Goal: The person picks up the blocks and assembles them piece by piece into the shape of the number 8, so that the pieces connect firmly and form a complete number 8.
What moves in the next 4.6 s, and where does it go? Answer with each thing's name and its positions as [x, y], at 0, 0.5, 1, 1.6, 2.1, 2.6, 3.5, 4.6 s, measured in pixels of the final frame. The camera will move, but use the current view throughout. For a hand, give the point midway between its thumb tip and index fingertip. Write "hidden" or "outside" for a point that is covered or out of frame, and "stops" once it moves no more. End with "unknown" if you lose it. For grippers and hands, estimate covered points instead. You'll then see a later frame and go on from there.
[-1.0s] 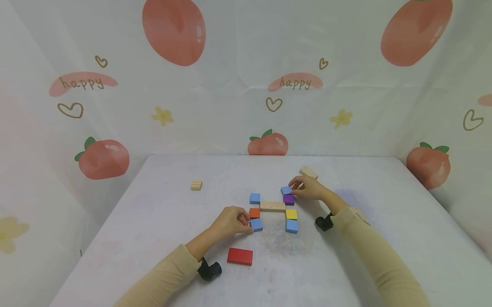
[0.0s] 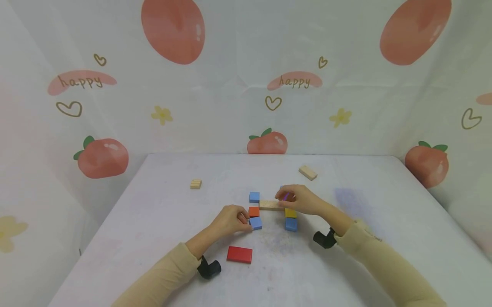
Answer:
red rectangular block: [239, 255] [239, 255] [239, 255] [239, 254] [248, 250] [264, 238] [273, 231] [274, 232]
right hand: [276, 204] [256, 239] [246, 257] [245, 261] [253, 254] [269, 242] [279, 236] [279, 237]

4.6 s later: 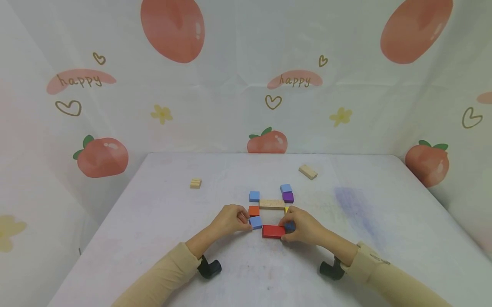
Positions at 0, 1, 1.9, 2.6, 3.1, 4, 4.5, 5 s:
right hand: [279, 236] [293, 227] [292, 227] [292, 227] [294, 212] stops

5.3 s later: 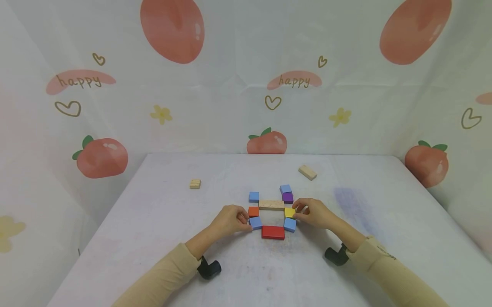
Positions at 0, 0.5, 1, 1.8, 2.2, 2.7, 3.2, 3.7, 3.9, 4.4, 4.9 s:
small square wooden block: [195, 183] [195, 183] [195, 183] [195, 184] [195, 183] [197, 182] [210, 179] [232, 182] [240, 182] [247, 183] [251, 185]
left hand: [248, 227] [236, 212] [190, 181] [189, 186] [189, 187] [191, 185] [205, 183] [227, 184] [235, 184] [243, 185] [247, 186]

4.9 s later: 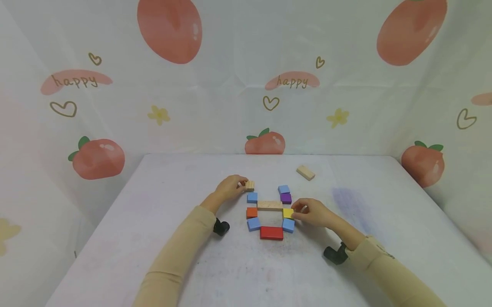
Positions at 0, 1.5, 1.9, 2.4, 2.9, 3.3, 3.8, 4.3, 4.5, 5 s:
right hand: [290, 216] [290, 216] [290, 216] [290, 215] [297, 199] [308, 180] [312, 174] [311, 176] stops

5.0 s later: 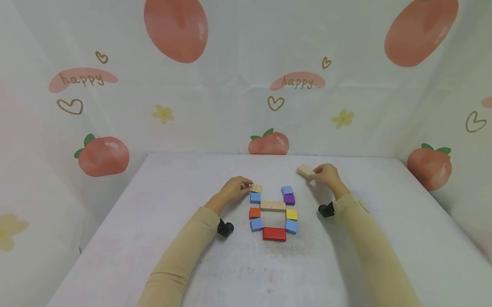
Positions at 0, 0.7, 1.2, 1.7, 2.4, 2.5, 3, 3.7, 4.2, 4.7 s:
rectangular wooden block: [306, 171] [293, 173] [284, 175] [277, 178] [272, 182] stops
right hand: [311, 175] [298, 176] [290, 178] [282, 180] [277, 183] [277, 183] [277, 185] [275, 185] [275, 185] [284, 184]

